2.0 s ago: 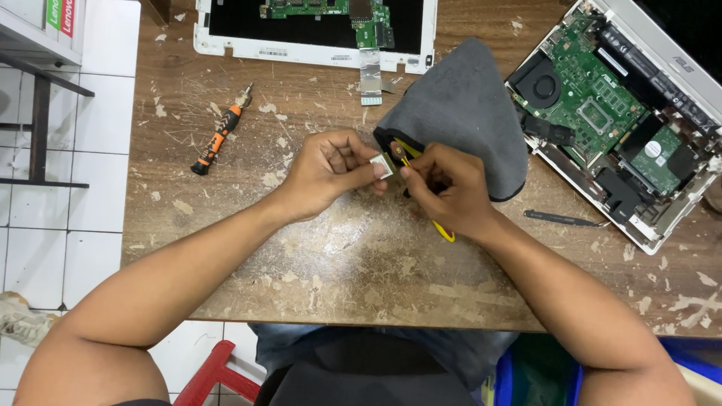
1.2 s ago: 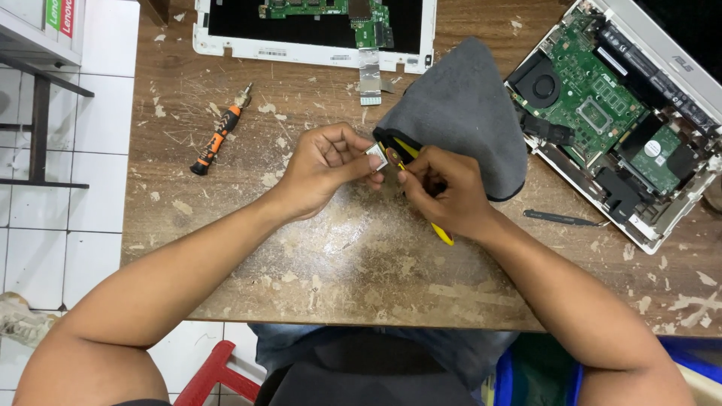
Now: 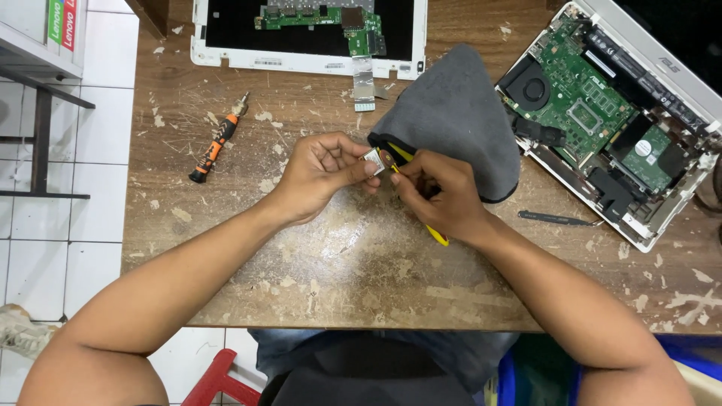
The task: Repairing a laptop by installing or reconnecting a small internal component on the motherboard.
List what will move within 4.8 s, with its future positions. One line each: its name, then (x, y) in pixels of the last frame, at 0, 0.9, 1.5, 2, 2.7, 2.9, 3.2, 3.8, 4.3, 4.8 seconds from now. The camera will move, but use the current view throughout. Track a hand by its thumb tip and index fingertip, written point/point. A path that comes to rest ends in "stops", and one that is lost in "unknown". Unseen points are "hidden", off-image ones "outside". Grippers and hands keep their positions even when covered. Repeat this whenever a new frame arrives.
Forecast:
small wireless card with white label: (373, 161) (373, 162) (375, 161) (377, 159) (355, 150) (362, 151) (370, 159) (380, 172) (370, 152) (379, 176)
left hand: (372, 167)/(372, 155) (370, 167)/(375, 148) (371, 165)/(372, 157) (369, 161)/(372, 145) (361, 152)/(369, 127) (366, 156)/(377, 140) (373, 163)/(374, 165) (381, 178)/(384, 182) (372, 161)/(379, 159) (383, 186)/(387, 184)
right hand: (394, 173)/(399, 179) (393, 177)/(398, 178) (390, 182)/(397, 180) (389, 182)/(396, 182) (388, 192)/(397, 197) (388, 188)/(395, 193) (389, 186)/(397, 188) (393, 178)/(400, 176) (390, 182)/(397, 180) (390, 186)/(398, 183)

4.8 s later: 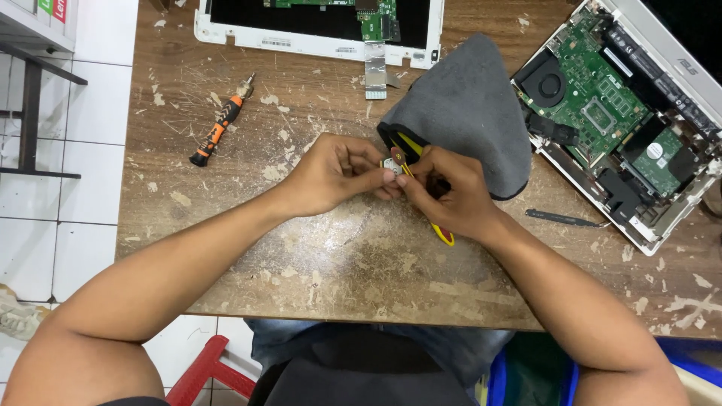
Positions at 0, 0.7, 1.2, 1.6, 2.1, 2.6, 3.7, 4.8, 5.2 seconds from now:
small wireless card with white label: (390, 167) (392, 178) (391, 168) (379, 142) (378, 144) (386, 161) (380, 152) (375, 147) (379, 142)
yellow toothbrush: (423, 197) (423, 196) (424, 193) (422, 199) (422, 196) (425, 189) (426, 188) (430, 182) (430, 181)
left hand: (394, 178)/(397, 176) (396, 188)/(399, 185) (393, 180)/(399, 174) (382, 150)/(383, 141) (379, 151)/(378, 143) (389, 169)/(385, 159) (382, 157)/(380, 150) (376, 150)/(377, 149) (375, 144)/(377, 147)
right hand: (399, 178)/(408, 176) (398, 175)/(409, 173) (404, 171)/(411, 167) (399, 174)/(406, 175) (409, 169)/(410, 166) (404, 170)/(409, 169) (413, 167)/(406, 165) (416, 161)/(412, 155) (409, 160)/(408, 157)

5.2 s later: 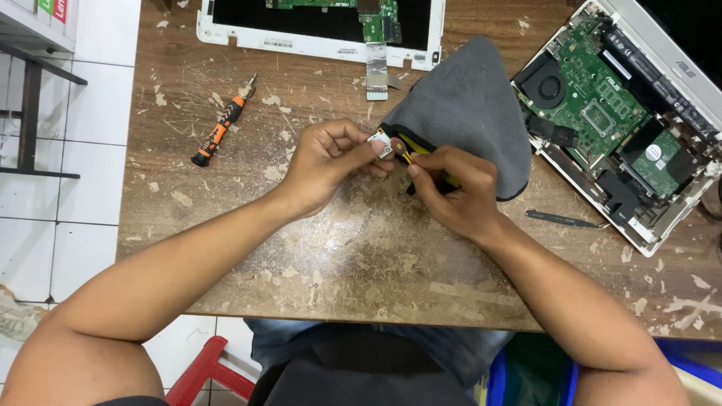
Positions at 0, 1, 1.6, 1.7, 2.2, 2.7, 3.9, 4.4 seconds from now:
small wireless card with white label: (380, 143) (392, 168) (380, 144) (381, 146) (381, 146) (374, 135) (389, 166) (379, 145)
left hand: (377, 145)/(378, 148) (391, 176)/(392, 171) (381, 151)/(385, 143) (383, 153)/(387, 144) (383, 153)/(389, 142) (372, 142)/(379, 131) (391, 172)/(394, 163) (382, 153)/(387, 144)

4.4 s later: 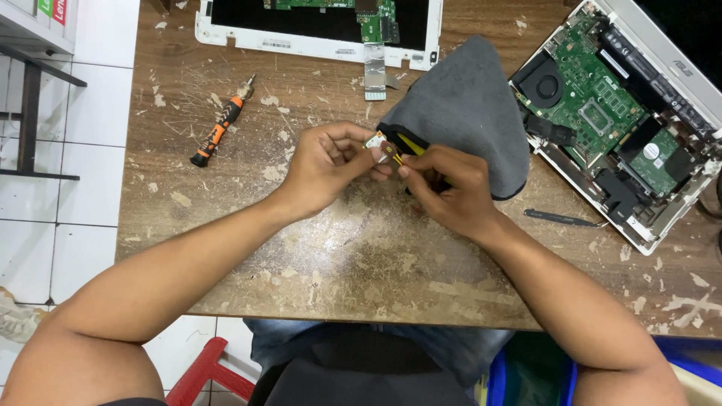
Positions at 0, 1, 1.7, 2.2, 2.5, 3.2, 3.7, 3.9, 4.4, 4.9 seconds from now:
small wireless card with white label: (377, 145) (388, 168) (373, 141) (368, 135) (371, 140) (391, 173) (384, 153) (382, 145) (375, 145) (389, 167)
yellow toothbrush: (423, 183) (426, 186) (421, 185) (425, 182) (428, 181) (428, 174) (440, 160) (439, 162) (435, 171) (432, 171)
left hand: (380, 153)/(385, 144) (391, 179)/(391, 168) (376, 146)/(381, 138) (368, 140)/(374, 130) (374, 142)/(378, 135) (392, 183)/(397, 170) (380, 156)/(388, 142) (376, 151)/(384, 138) (376, 152)/(374, 147) (386, 175)/(385, 167)
right hand: (403, 164)/(400, 164) (402, 164)/(402, 166) (402, 166)/(401, 166) (404, 163)/(402, 163) (408, 162)/(405, 160) (404, 160)/(405, 160) (421, 142)/(421, 140) (421, 144)/(422, 143) (409, 162)/(413, 162) (404, 161)/(408, 165)

